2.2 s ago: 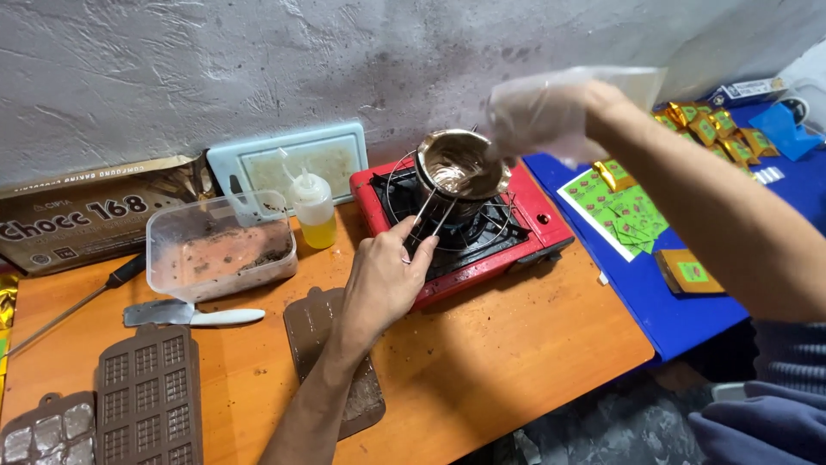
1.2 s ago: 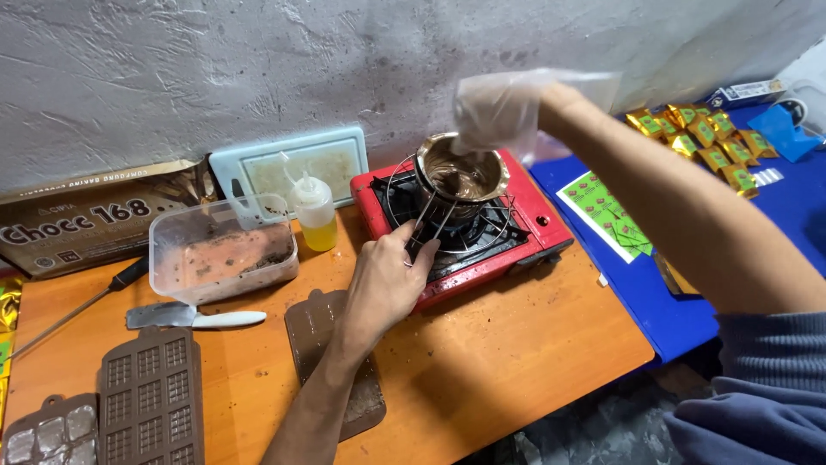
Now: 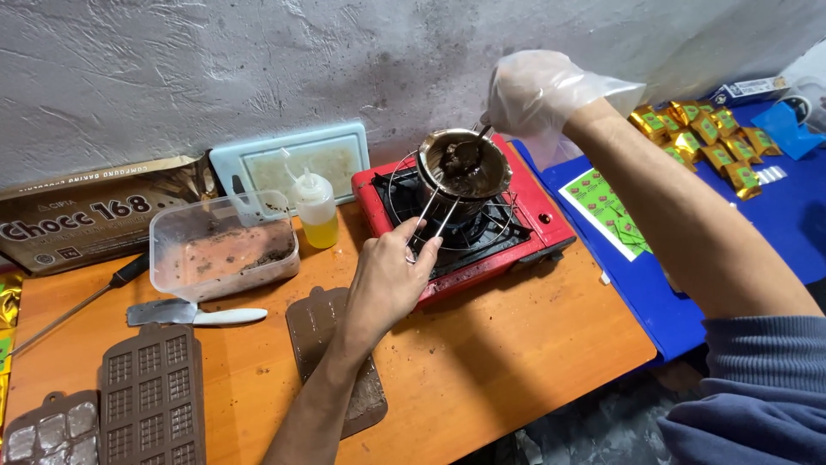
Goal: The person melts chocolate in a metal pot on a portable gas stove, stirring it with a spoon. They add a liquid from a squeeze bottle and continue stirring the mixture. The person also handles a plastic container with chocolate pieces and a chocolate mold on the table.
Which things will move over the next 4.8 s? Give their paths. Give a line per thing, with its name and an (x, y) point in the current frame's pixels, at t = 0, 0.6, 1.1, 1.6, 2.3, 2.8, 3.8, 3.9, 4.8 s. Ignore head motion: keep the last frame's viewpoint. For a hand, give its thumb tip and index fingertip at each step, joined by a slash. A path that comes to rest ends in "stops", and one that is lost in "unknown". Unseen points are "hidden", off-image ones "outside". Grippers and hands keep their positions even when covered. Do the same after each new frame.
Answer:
chocolate-coated metal spoon: (475, 141) (480, 144) (488, 149) (482, 153) (476, 157) (486, 169) (506, 177) (510, 177) (492, 156)
right hand: (493, 101)/(519, 122) (524, 144)/(532, 112) (509, 134)/(522, 131) (507, 139)/(525, 145) (511, 115)/(528, 118) (486, 162)/(502, 166) (521, 172)/(532, 178) (525, 175)/(541, 174) (526, 113)/(524, 117)

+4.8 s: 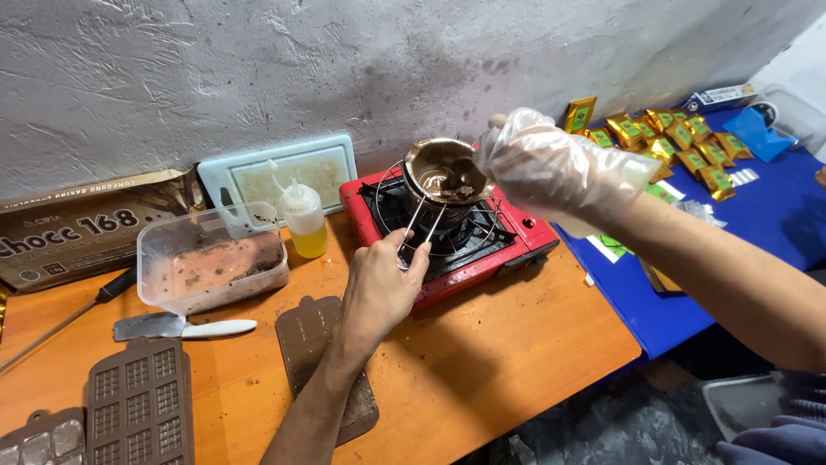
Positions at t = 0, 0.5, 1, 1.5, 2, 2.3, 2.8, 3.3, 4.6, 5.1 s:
chocolate-coated metal spoon: (475, 165) (472, 168) (463, 174) (456, 175) (462, 174) (465, 173) (460, 180) (456, 165) (472, 182) (465, 174)
right hand: (505, 124)/(504, 128) (495, 163)/(509, 161) (493, 155)/(506, 167) (468, 131)/(475, 155) (474, 155)/(489, 154) (478, 157)/(490, 158) (473, 146)/(480, 155) (473, 139)/(477, 157) (496, 151)/(499, 167) (485, 166)/(502, 168)

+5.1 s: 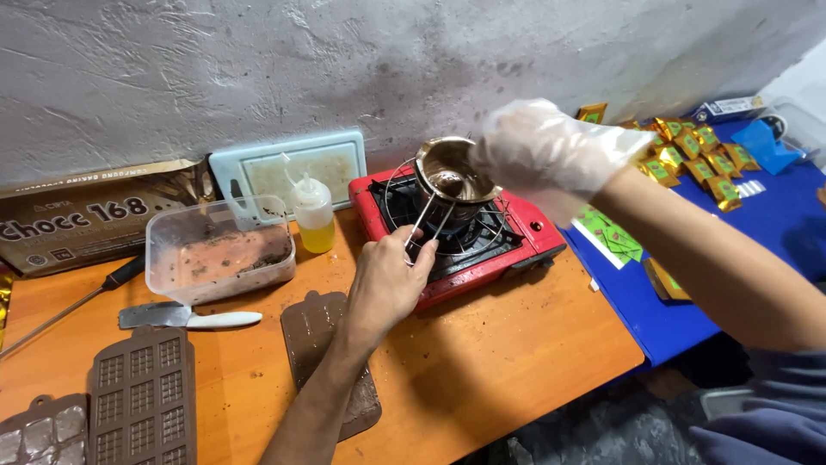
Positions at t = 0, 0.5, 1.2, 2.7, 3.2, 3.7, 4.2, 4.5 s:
chocolate-coated metal spoon: (475, 173) (470, 160) (470, 164) (484, 182) (469, 168) (475, 180) (451, 164) (456, 167)
right hand: (495, 166)/(512, 169) (496, 165)/(510, 163) (482, 170)/(504, 170) (494, 181)/(512, 181) (481, 169)/(498, 170) (472, 165)/(489, 167) (459, 155)/(476, 159) (462, 150)/(478, 154)

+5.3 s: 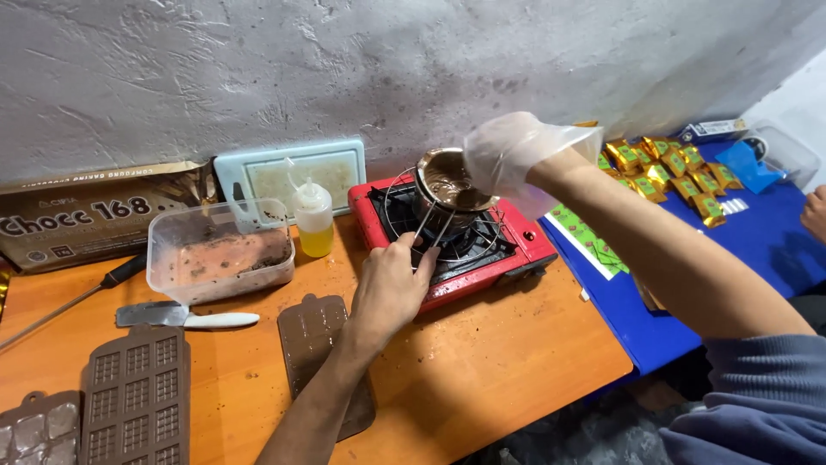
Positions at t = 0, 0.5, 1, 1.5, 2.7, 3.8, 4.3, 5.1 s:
chocolate-coated metal spoon: (472, 191) (463, 176) (469, 175) (478, 193) (489, 177) (503, 177) (495, 168) (492, 182)
right hand: (469, 154)/(483, 161) (462, 154)/(476, 162) (495, 167)/(497, 172) (470, 177)/(481, 177) (509, 160)/(496, 174) (529, 155)/(520, 170) (520, 148)/(508, 160) (514, 157)/(497, 187)

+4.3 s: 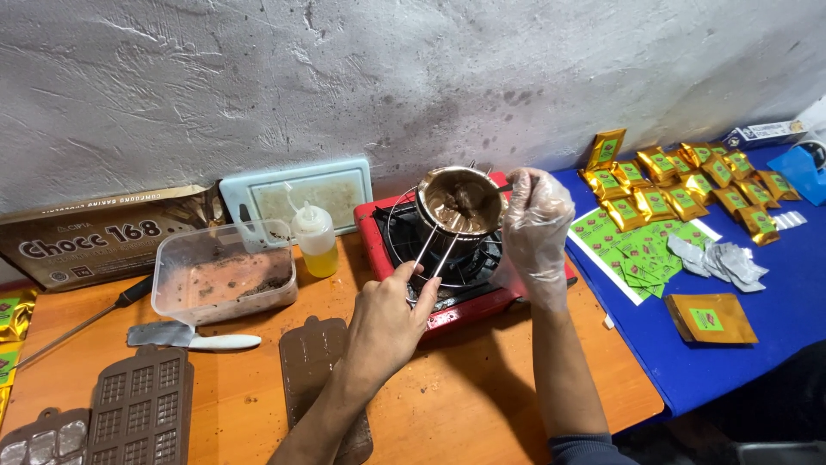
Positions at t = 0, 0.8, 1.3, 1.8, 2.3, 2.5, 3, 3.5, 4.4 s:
chocolate-coated metal spoon: (493, 192) (483, 212) (472, 192) (449, 198) (466, 197) (473, 202) (469, 195) (471, 198) (464, 199)
left hand: (437, 283)/(427, 274) (434, 281)/(424, 281) (430, 281)/(421, 291) (425, 283)/(416, 296) (426, 283)/(410, 300) (426, 283)/(409, 300) (426, 283)/(410, 299) (427, 283)/(410, 302) (432, 285)/(411, 310)
right hand: (519, 172)/(507, 183) (505, 186)/(490, 217) (474, 173)/(488, 202) (450, 181)/(464, 209) (469, 177)/(472, 205) (474, 178)/(478, 203) (470, 164)/(476, 190) (461, 172)/(468, 192) (459, 167)/(461, 189)

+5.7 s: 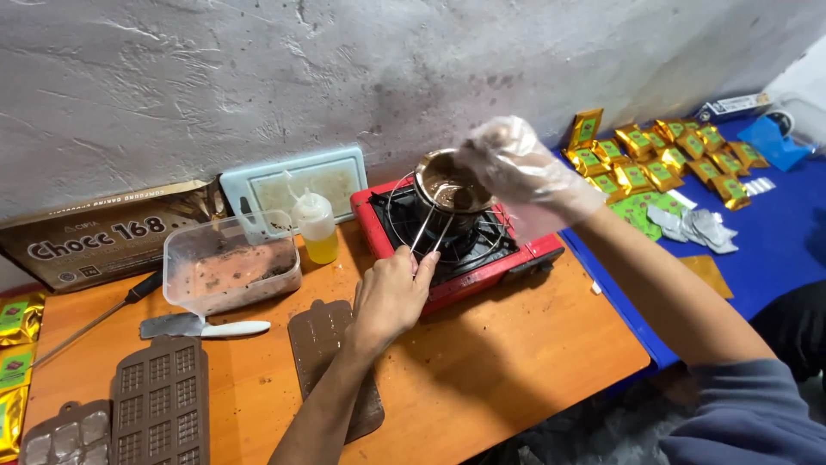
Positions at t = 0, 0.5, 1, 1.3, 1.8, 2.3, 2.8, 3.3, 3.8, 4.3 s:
left hand: (432, 254)/(413, 281) (432, 253)/(414, 281) (433, 254)/(422, 275) (433, 255)/(421, 276) (432, 255)/(421, 271) (433, 257)/(423, 269) (431, 259)/(422, 259) stops
right hand: (462, 150)/(476, 172) (480, 157)/(495, 161) (485, 157)/(501, 153) (482, 159)/(501, 153) (467, 159)/(487, 161) (490, 142)/(502, 153) (478, 150)/(494, 153) stops

